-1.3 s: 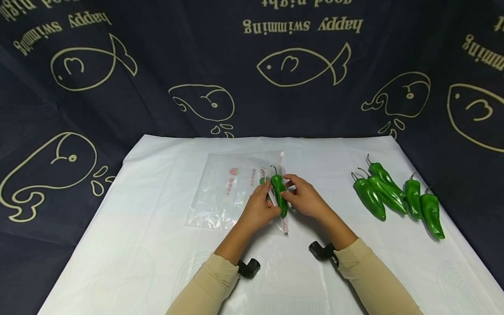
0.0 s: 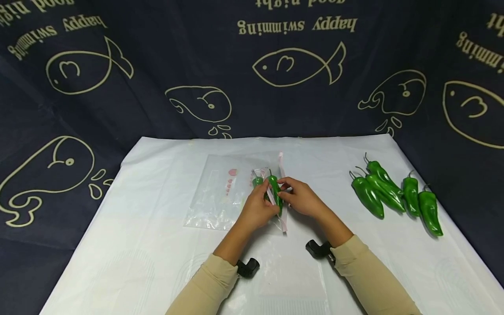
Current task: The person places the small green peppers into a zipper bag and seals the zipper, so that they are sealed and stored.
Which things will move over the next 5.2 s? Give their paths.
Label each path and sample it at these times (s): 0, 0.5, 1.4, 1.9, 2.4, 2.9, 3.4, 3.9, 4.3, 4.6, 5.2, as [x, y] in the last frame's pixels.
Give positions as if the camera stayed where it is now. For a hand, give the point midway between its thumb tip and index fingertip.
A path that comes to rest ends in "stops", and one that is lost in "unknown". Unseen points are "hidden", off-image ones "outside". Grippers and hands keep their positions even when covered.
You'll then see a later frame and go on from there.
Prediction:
small green pepper: [276, 193] [271, 190] [265, 188] stops
right hand: [278, 188] [276, 189] [281, 188] [293, 184] [317, 183] [343, 180] [361, 180] [365, 183] [366, 183] [364, 184] [361, 186]

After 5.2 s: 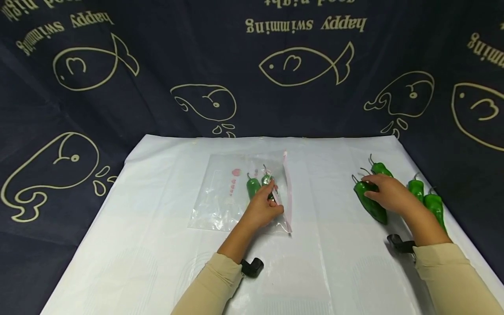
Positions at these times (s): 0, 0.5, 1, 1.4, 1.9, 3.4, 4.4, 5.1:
small green pepper: [370, 201] [370, 202] [369, 203] [368, 204] [365, 203] [303, 190] [288, 192] [285, 194]
right hand: [366, 188] [364, 189] [364, 189] [363, 189] [361, 188] [306, 175] [288, 177] [286, 181]

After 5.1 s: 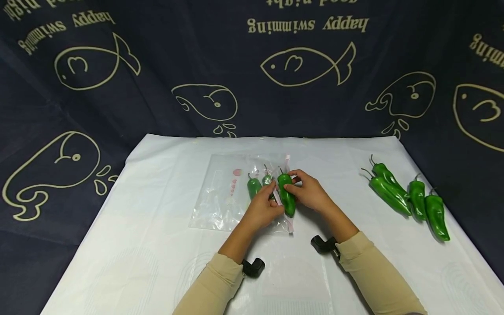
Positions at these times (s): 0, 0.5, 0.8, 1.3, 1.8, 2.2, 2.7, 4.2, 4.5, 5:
small green pepper: [287, 194] [286, 195] [284, 195] [284, 193] [283, 193] [282, 192] [279, 189] [273, 187] stops
right hand: [286, 181] [290, 185] [288, 187] [287, 184] [286, 183] [286, 184] [284, 185] [302, 180] [312, 175] [332, 176]

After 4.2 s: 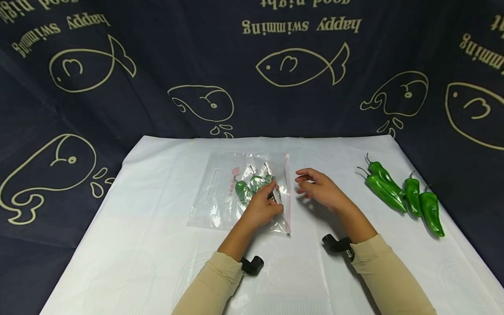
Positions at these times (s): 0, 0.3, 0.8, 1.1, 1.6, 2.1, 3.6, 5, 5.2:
small green pepper: [385, 192] [385, 192] [385, 192] [385, 192] [385, 192] [385, 192] [380, 195] [354, 194] [349, 192]
right hand: [299, 179] [309, 174] [328, 174] [341, 176] [361, 174] [377, 173] [372, 182] [353, 180] [349, 178]

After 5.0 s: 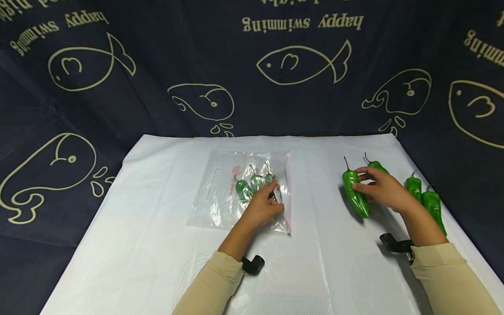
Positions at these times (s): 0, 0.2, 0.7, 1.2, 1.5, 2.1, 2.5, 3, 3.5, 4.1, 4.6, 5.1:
small green pepper: [355, 193] [350, 192] [329, 189] [305, 191] [297, 193] [291, 196] [289, 197] [291, 199] [289, 198] [285, 196] [281, 192] [278, 190]
right hand: [354, 179] [350, 178] [332, 176] [307, 178] [297, 179] [292, 183] [293, 185] [293, 188] [291, 190] [288, 186] stops

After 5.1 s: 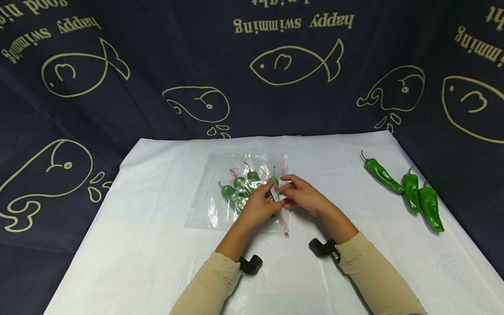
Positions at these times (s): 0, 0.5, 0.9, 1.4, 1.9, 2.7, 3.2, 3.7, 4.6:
small green pepper: [382, 175] [382, 175] [382, 175] [382, 175] [382, 175] [380, 176] [379, 177] [378, 177] [352, 172]
right hand: [283, 186] [288, 184] [301, 174] [327, 158] [357, 157] [378, 163] [377, 165] [379, 165] [353, 159]

